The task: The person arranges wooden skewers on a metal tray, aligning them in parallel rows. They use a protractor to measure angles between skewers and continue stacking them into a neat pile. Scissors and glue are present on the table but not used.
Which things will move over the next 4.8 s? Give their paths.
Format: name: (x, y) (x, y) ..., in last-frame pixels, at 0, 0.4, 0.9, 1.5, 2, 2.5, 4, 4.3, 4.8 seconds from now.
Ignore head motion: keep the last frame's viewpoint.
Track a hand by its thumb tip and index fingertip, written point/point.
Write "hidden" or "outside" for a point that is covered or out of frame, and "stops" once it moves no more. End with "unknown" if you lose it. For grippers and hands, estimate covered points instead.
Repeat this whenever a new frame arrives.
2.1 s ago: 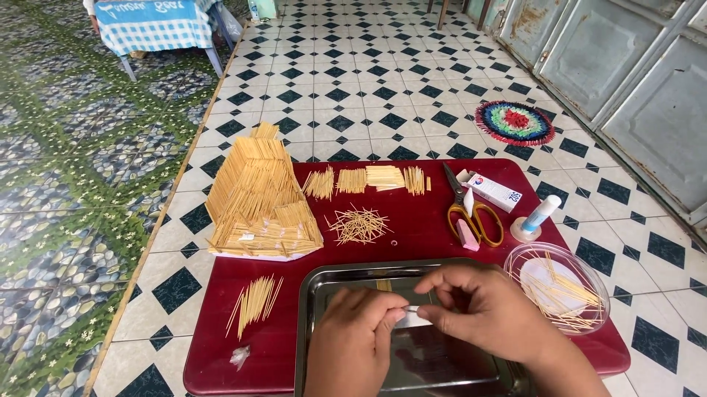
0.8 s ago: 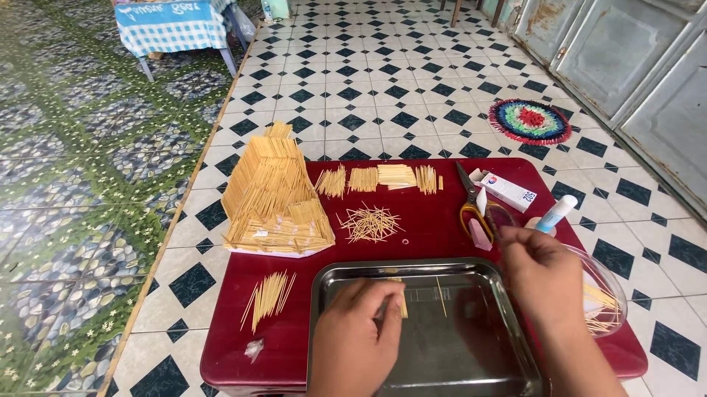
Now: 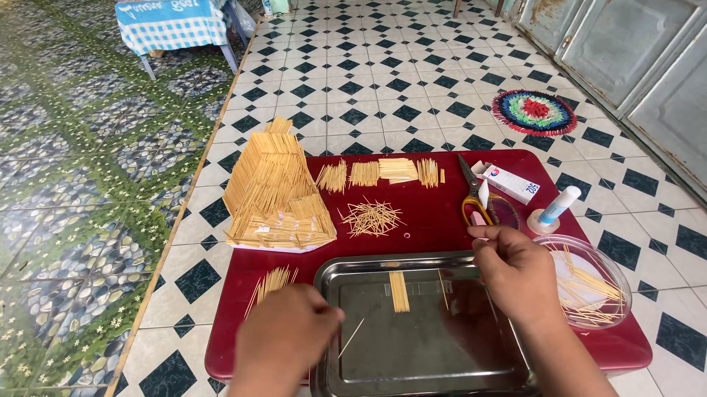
single wooden skewer: (352, 337) (358, 334) (406, 299) (409, 288) (404, 282) (399, 277) hidden (420, 290) (443, 268)
left hand: (339, 311)/(330, 328) (343, 349)/(337, 340) (402, 311)/(408, 319) (403, 297)/(410, 301) (409, 294)/(413, 299) (406, 286)/(409, 292) (418, 302)/(419, 310) (424, 301)/(423, 306) (416, 298)/(417, 301)
right hand: (482, 243)/(469, 234) (477, 246)/(464, 237) (446, 267)/(433, 253) (417, 295)/(407, 272) (428, 303)/(406, 283) (427, 312)/(418, 315) (414, 291)/(413, 290) (439, 265)/(431, 264) (451, 256)/(452, 266)

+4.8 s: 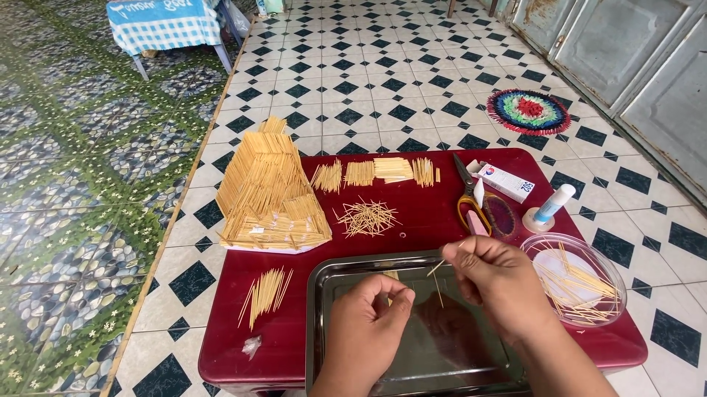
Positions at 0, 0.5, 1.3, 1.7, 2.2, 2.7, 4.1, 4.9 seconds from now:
single wooden skewer: (436, 267) (410, 286) (405, 290) (411, 288) (418, 284) (415, 272) (410, 288) (402, 292)
left hand: (409, 297)/(411, 300) (413, 297)/(413, 306) (409, 294)/(411, 299) (414, 301)/(415, 302) (403, 303)/(384, 266) (400, 311)/(386, 274) (386, 291)/(384, 273) (384, 308)/(394, 286)
right hand: (444, 254)/(446, 265) (444, 251)/(437, 248) (418, 289)/(407, 271) (416, 286)/(412, 290) (430, 282)/(428, 286) (424, 275)/(421, 272) (420, 300)/(414, 303) (413, 306)/(413, 309)

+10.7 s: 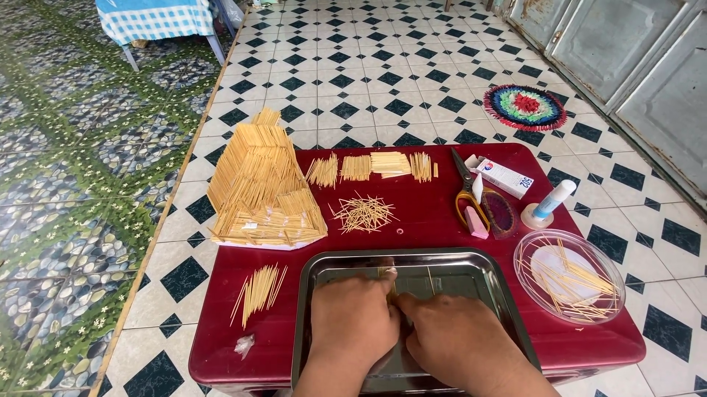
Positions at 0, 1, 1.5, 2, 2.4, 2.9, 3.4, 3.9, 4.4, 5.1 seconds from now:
right hand: (411, 332)/(404, 316) (414, 313)/(397, 282) (413, 311)/(401, 281) (414, 308)/(403, 280) (413, 308)/(403, 280) (413, 314)/(401, 286) (414, 314)/(402, 283) (410, 309)/(403, 282) (415, 312)/(400, 283) (412, 313)/(405, 293)

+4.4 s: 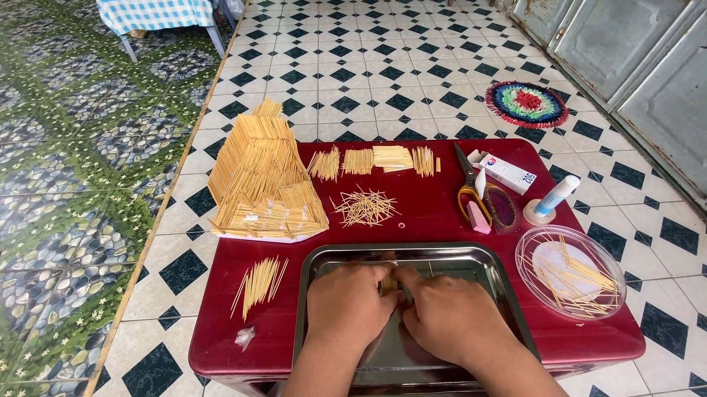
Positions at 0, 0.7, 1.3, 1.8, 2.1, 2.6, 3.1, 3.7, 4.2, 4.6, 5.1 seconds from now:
right hand: (415, 306)/(401, 277) (413, 307)/(406, 287) (413, 309)/(404, 286) (416, 309)/(406, 290) (416, 306)/(403, 283) (413, 301)/(401, 273) (415, 303)/(401, 274) (415, 308)/(403, 278) (417, 311)/(404, 285) (417, 315)/(406, 293) (415, 320)/(405, 297)

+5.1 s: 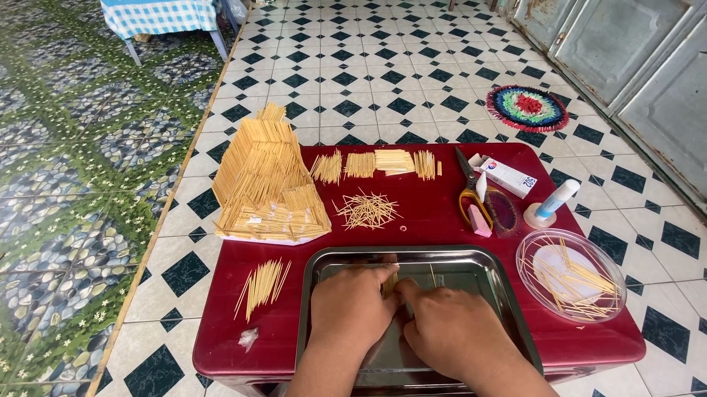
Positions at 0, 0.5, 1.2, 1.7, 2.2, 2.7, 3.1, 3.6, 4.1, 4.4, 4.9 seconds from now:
small bunch of wooden skewers: hidden hidden hidden (259, 284) (261, 277) (281, 289) (302, 301) (337, 322) (347, 343) stops
rectangular metal tray: (414, 318) (414, 318) (414, 318) (414, 318) (414, 318) (414, 318) (414, 318) (414, 318) (416, 319) (438, 315) (437, 315)
left hand: (397, 293)/(397, 268) (361, 265)/(359, 238) (239, 274)/(252, 261) (253, 295)/(251, 294) (263, 283)/(255, 287) (254, 280)/(257, 288) (320, 308)/(323, 310) (327, 336)/(322, 330) (290, 316)/(284, 307) (322, 313)/(294, 306) (289, 297)/(256, 287)
right hand: (416, 322)/(406, 299) (417, 323)/(403, 296) (439, 275)/(433, 253) (439, 276)/(427, 258) (439, 276)/(426, 259) (438, 275)/(425, 261) (440, 274)/(426, 259) (439, 275)/(426, 263) (442, 274)/(432, 262) (448, 271)/(436, 258) (465, 268)/(460, 253)

